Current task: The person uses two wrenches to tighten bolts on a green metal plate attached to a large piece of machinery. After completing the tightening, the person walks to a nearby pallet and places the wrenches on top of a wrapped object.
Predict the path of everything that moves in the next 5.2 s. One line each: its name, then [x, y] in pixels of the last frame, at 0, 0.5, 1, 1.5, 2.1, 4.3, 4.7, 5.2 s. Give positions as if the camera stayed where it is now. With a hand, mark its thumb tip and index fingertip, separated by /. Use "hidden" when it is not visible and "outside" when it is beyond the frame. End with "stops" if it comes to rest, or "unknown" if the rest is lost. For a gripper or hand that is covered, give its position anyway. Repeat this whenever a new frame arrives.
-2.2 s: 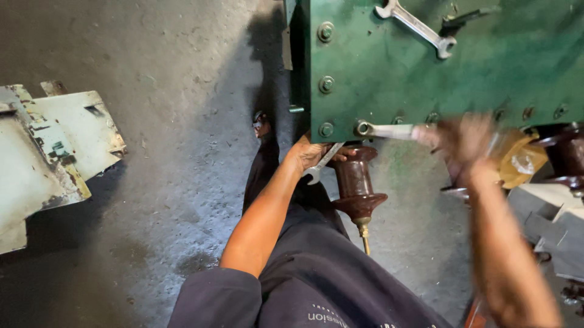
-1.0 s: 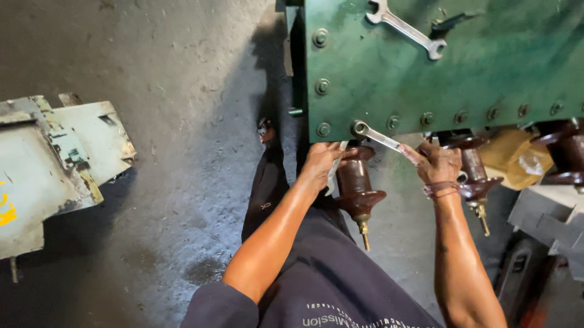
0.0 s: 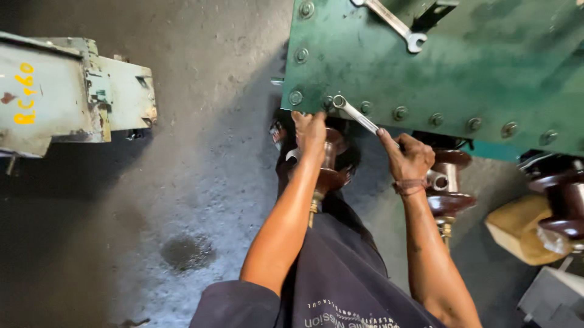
long ring wrench: [389, 140] [405, 91] [398, 113] [413, 86] [373, 103] hidden hidden hidden
open-ended wrench: [296, 153] [300, 148] [300, 144] [305, 136] [314, 127] [307, 118] stops
left hand: [322, 108]/[301, 104] [333, 99]/[303, 108] [333, 91]/[297, 109] [334, 86]/[300, 108] [343, 75]/[307, 102] [341, 78]/[305, 95] stops
right hand: [381, 135]/[397, 151] [384, 99]/[409, 95] [384, 112]/[385, 110] [371, 97]/[391, 103] [355, 93]/[365, 87] unknown

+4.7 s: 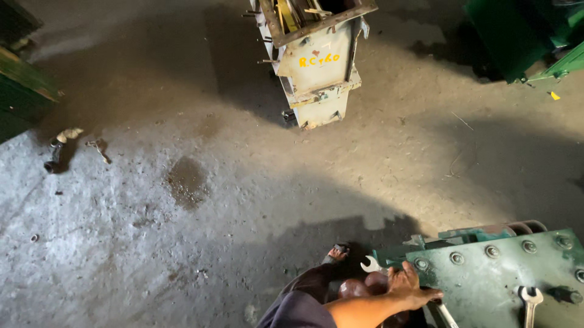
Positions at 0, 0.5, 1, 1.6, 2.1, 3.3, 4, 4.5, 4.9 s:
open-ended wrench: [387, 272] [387, 273] [385, 270] [387, 268] [382, 272] [383, 268] [380, 260] [386, 278] [387, 273]
left hand: [443, 293]/[404, 259] [446, 297]/[405, 260] [443, 291]/[403, 257] [444, 295]/[404, 258] [441, 293]/[401, 259] [430, 297]/[399, 258] [430, 284]/[410, 261] [434, 305]/[410, 275] [433, 295]/[412, 261]

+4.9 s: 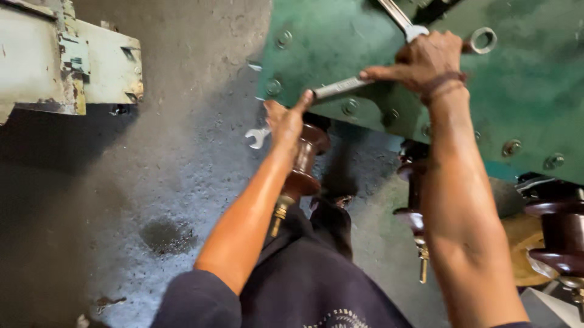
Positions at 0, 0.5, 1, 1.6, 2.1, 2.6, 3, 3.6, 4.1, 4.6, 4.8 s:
long ring wrench: [398, 70] [366, 144] [403, 93] [403, 71] [398, 65] [405, 78] [412, 91] [420, 106] [395, 194] [379, 227] [372, 169]
open-ended wrench: [271, 131] [264, 130] [275, 137] [274, 137] [271, 135] [263, 137] [275, 139] [289, 142] [273, 142] [260, 141] [222, 175]
left hand: [311, 95]/[276, 92] [306, 90]/[268, 95] [320, 107]/[288, 106] [318, 108]/[288, 110] [311, 100]/[279, 99] [305, 95]/[286, 98] [303, 85]/[298, 72] [333, 112]/[308, 95] [317, 128]/[306, 121] [267, 143]/[265, 137] [229, 174]/[225, 168]
right hand: [369, 88]/[406, 76] [358, 133]/[379, 153] [375, 97]/[410, 94] [372, 87]/[399, 69] [365, 75]/[400, 60] unknown

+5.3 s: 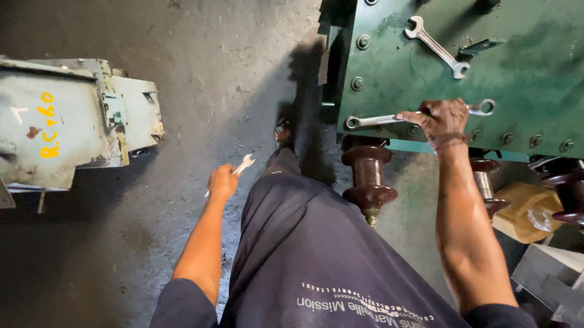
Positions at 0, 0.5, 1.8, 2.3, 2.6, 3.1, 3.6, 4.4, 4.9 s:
long ring wrench: [420, 116] [432, 141] hidden hidden [392, 170] [413, 194] [426, 105] [419, 108] [418, 107]
open-ended wrench: [230, 176] [304, 98] [307, 96] [313, 103] [313, 85] [317, 74] [318, 80] [326, 80] [317, 75]
left hand: [238, 174]/[234, 172] [318, 94]/[322, 86] [340, 92]/[339, 92] [339, 91]/[346, 86] [342, 87]/[351, 86] [345, 87]/[346, 91] [353, 83]/[348, 77] [359, 83]/[347, 79] [347, 74]/[342, 73]
right hand: [399, 117]/[424, 117] [431, 137]/[440, 153] unknown

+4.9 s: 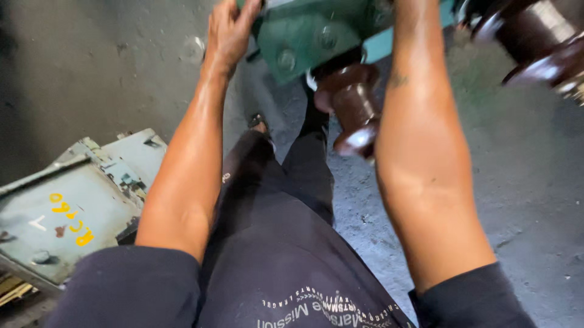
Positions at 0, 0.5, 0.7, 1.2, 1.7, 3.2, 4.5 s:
long ring wrench: outside outside outside outside outside [437, 53] [356, 237]
open-ended wrench: [219, 33] [224, 38] [223, 31] [221, 17] [219, 0] outside outside
left hand: [251, 6]/[250, 9] outside/[253, 17] outside/[258, 2] [255, 24]/[256, 18] outside outside outside

